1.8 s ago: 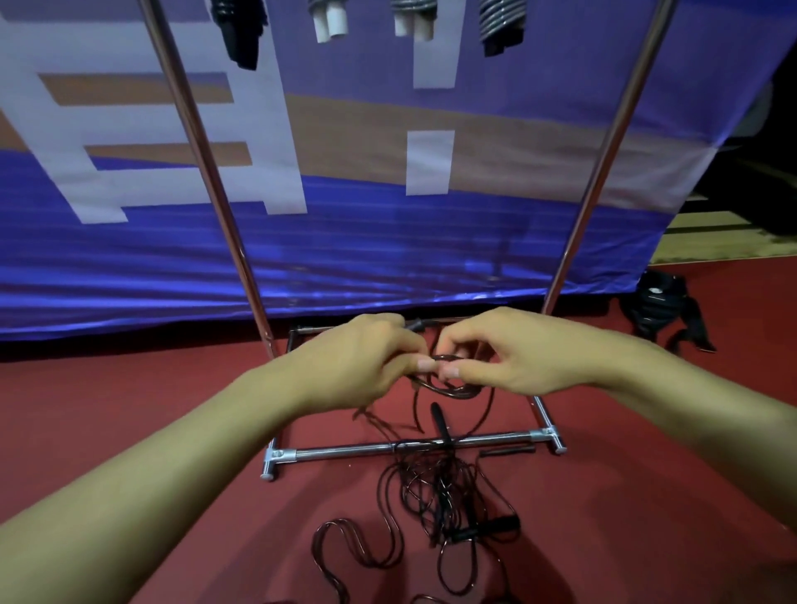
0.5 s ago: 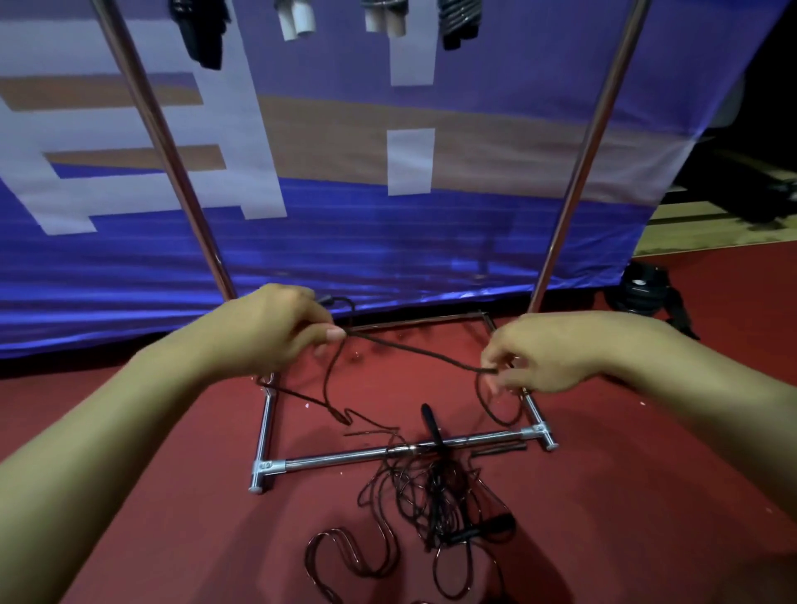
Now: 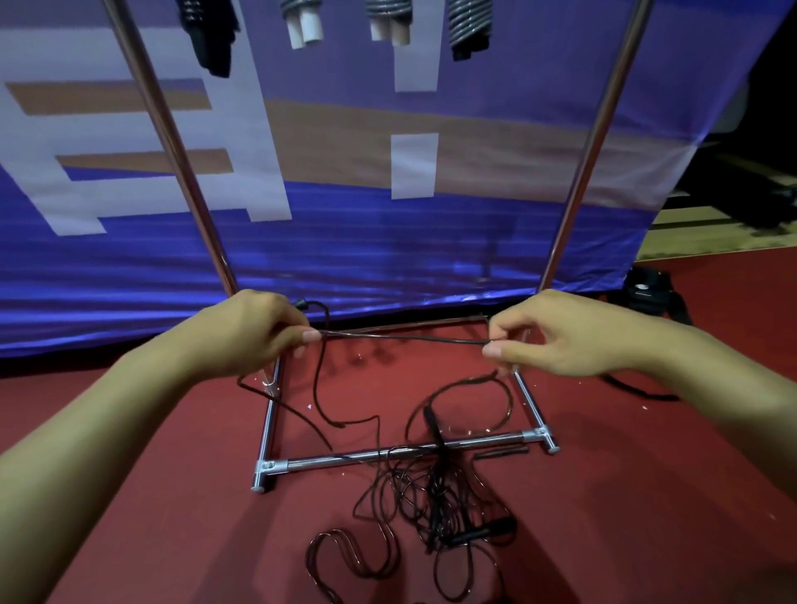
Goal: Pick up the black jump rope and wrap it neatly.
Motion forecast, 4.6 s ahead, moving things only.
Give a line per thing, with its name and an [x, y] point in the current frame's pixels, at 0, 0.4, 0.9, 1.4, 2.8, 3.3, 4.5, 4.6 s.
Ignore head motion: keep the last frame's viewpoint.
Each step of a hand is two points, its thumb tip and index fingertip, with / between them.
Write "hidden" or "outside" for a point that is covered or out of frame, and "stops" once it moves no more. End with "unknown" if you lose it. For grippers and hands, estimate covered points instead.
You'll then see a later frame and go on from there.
black jump rope: [386, 339] [400, 400] [400, 337] [432, 395] [417, 353] [413, 355] [410, 356] [378, 343]
left hand: [326, 331]/[295, 349] [379, 354]/[378, 340] [322, 328]/[290, 345] [392, 352]/[388, 325] [428, 352]/[423, 333] [445, 348]/[425, 362] [390, 310]/[375, 335] [326, 282]/[319, 307]
right hand: [480, 353]/[500, 368] [459, 342]/[470, 370] [508, 362]/[541, 384] [469, 337]/[475, 366] [443, 338]/[466, 367] [439, 314]/[467, 353] [448, 319]/[480, 353] [470, 349]/[503, 377]

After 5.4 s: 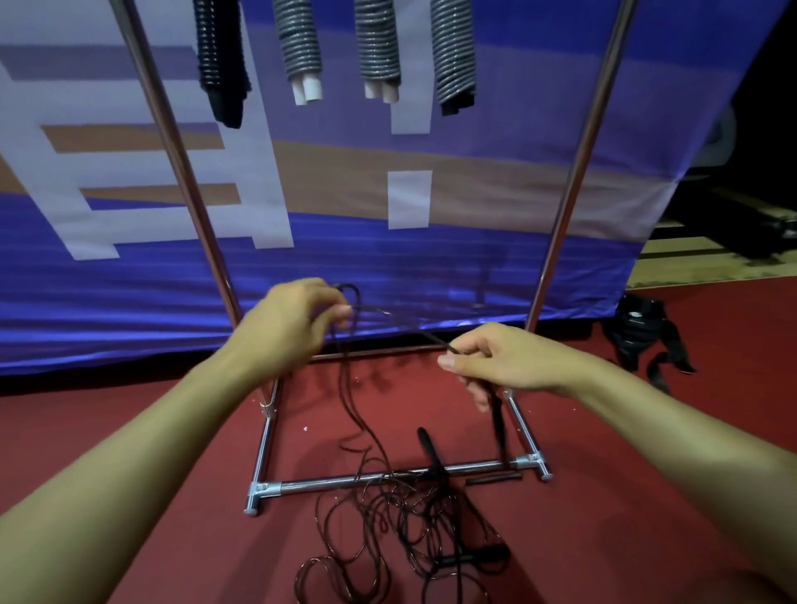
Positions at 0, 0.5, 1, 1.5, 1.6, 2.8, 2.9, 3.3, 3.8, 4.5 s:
black jump rope: [380, 349] [405, 356] [425, 356] [421, 347] [412, 340] [420, 401] [421, 408] [412, 414] [412, 391] [398, 351]
left hand: [348, 307]/[341, 327] [377, 315]/[385, 303] [447, 317]/[455, 310] [429, 300]/[434, 287] [413, 293]/[417, 284] [458, 416]/[418, 438] [453, 407]/[424, 448] [441, 406]/[414, 433] [423, 389]/[396, 415] [408, 342]/[394, 374]
right hand: [438, 358]/[466, 380] [446, 298]/[445, 295] [433, 279]/[428, 291] [439, 290]/[407, 303] [422, 307]/[409, 323] [435, 416]/[438, 428] [438, 416]/[446, 425] [438, 406]/[454, 412] [455, 377]/[465, 381] [419, 369]/[419, 374]

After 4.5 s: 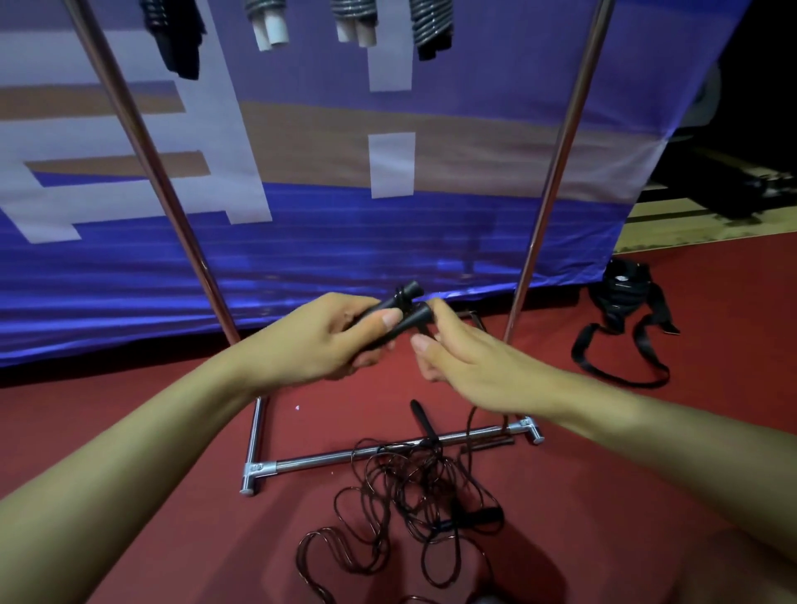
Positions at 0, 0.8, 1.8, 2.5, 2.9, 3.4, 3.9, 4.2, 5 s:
black jump rope: [389, 324] [405, 355] [421, 411] [398, 308] [396, 292] [407, 304] [417, 279] [418, 290] [437, 324]
left hand: [399, 313]/[385, 348] [415, 354]/[396, 371] [431, 413]/[405, 431] [402, 305]/[403, 336] [404, 292]/[393, 316] [430, 302]/[420, 280] [440, 285]/[427, 246] [443, 305]/[431, 239] [435, 289]/[417, 308]
right hand: [412, 341]/[411, 347] [419, 355]/[427, 357] [432, 372]/[427, 377] [422, 304]/[406, 317] [422, 296]/[431, 313] [432, 288]/[444, 310] [440, 266]/[421, 268] [430, 275]/[411, 268] [401, 333]/[426, 310]

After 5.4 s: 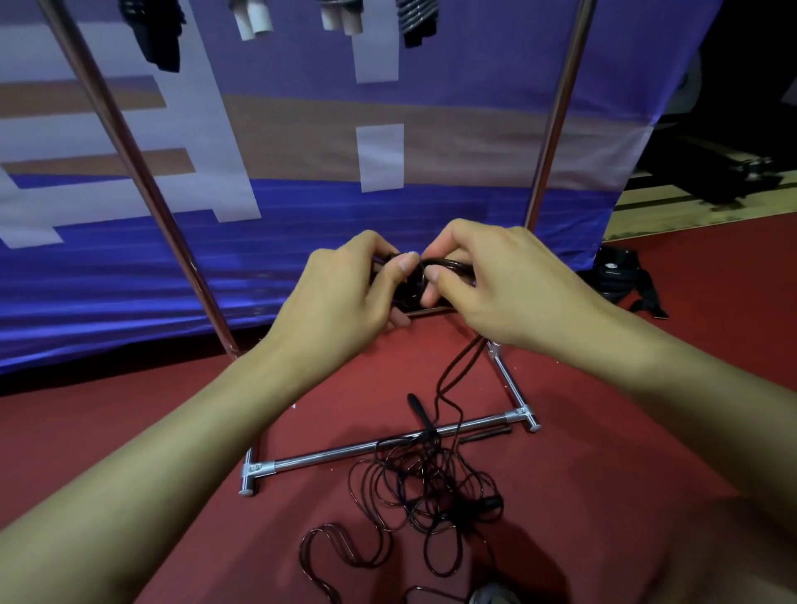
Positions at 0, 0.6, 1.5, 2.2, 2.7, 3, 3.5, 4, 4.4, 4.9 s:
black jump rope: [423, 280] [407, 268] [430, 283] [398, 272] [392, 279] [386, 277] [425, 344] [432, 404] [403, 361] [397, 312]
left hand: [409, 256]/[402, 268] [370, 234]/[390, 247] [417, 264]/[431, 298] [413, 272]/[422, 287] [407, 281]/[416, 294] [403, 276]/[402, 289] [432, 370]/[453, 362] [425, 441]/[432, 423] [423, 369]/[427, 356] [418, 292]/[415, 322]
right hand: [427, 269]/[427, 263] [430, 257]/[403, 246] [429, 289]/[431, 283] [416, 314]/[433, 319] [439, 329]/[464, 357] [457, 321]/[484, 350] [474, 324]/[476, 344] [446, 340]/[448, 348] [425, 329]/[414, 338] [435, 327]/[409, 321]

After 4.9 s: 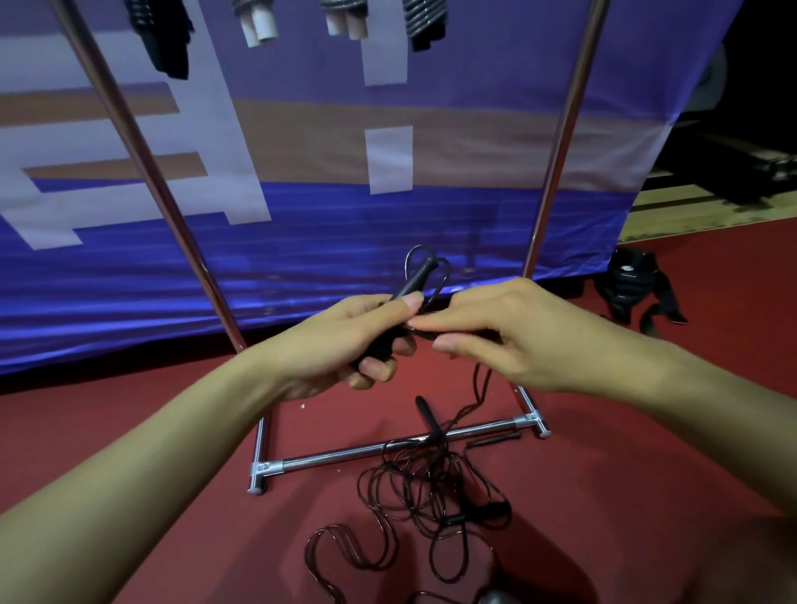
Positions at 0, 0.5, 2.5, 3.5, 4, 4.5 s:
black jump rope: [398, 318] [386, 303] [394, 332] [409, 385] [403, 402] [375, 303]
left hand: [420, 297]/[417, 328] [404, 299]/[423, 312] [413, 306]/[420, 340] [408, 422]/[392, 426] [421, 424]/[411, 436] [397, 271]/[410, 306]
right hand: [436, 334]/[411, 327] [459, 360]/[432, 365] [415, 363]/[414, 362] [435, 374]/[414, 378] [422, 370]/[448, 369] [421, 328]/[420, 312]

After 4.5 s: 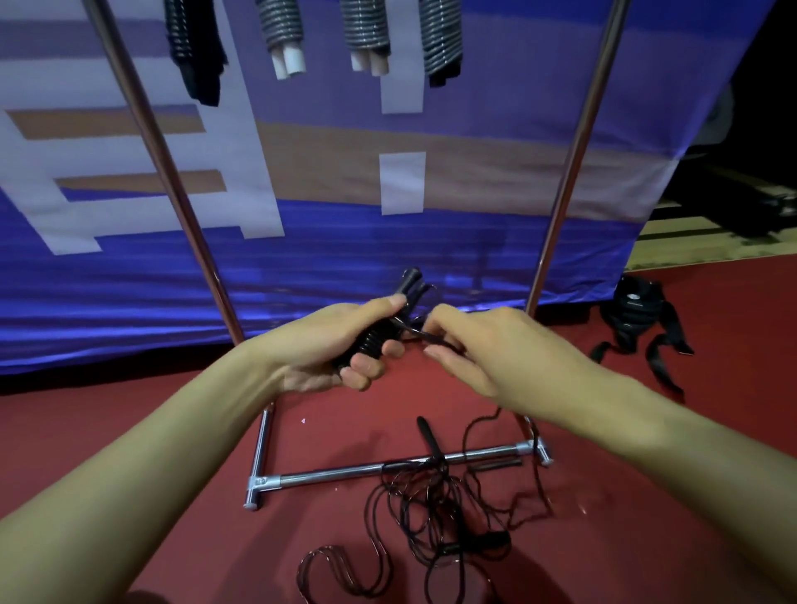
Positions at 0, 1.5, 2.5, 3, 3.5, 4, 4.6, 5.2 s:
black jump rope: [384, 324] [435, 457] [417, 315] [435, 345] [435, 422] [435, 437] [409, 367] [431, 366]
left hand: [407, 294]/[417, 328] [449, 484]/[440, 506] [446, 285]/[449, 315] [460, 312]/[460, 381] [458, 442]/[451, 445] [462, 463]/[462, 449] [436, 328]/[452, 366] [471, 363]/[466, 389]
right hand: [428, 351]/[427, 334] [440, 414]/[439, 414] [472, 344]/[480, 352] [475, 367]/[477, 375] [486, 401]/[500, 414] [449, 394]/[463, 404] [457, 366]/[426, 340] [477, 395]/[478, 410]

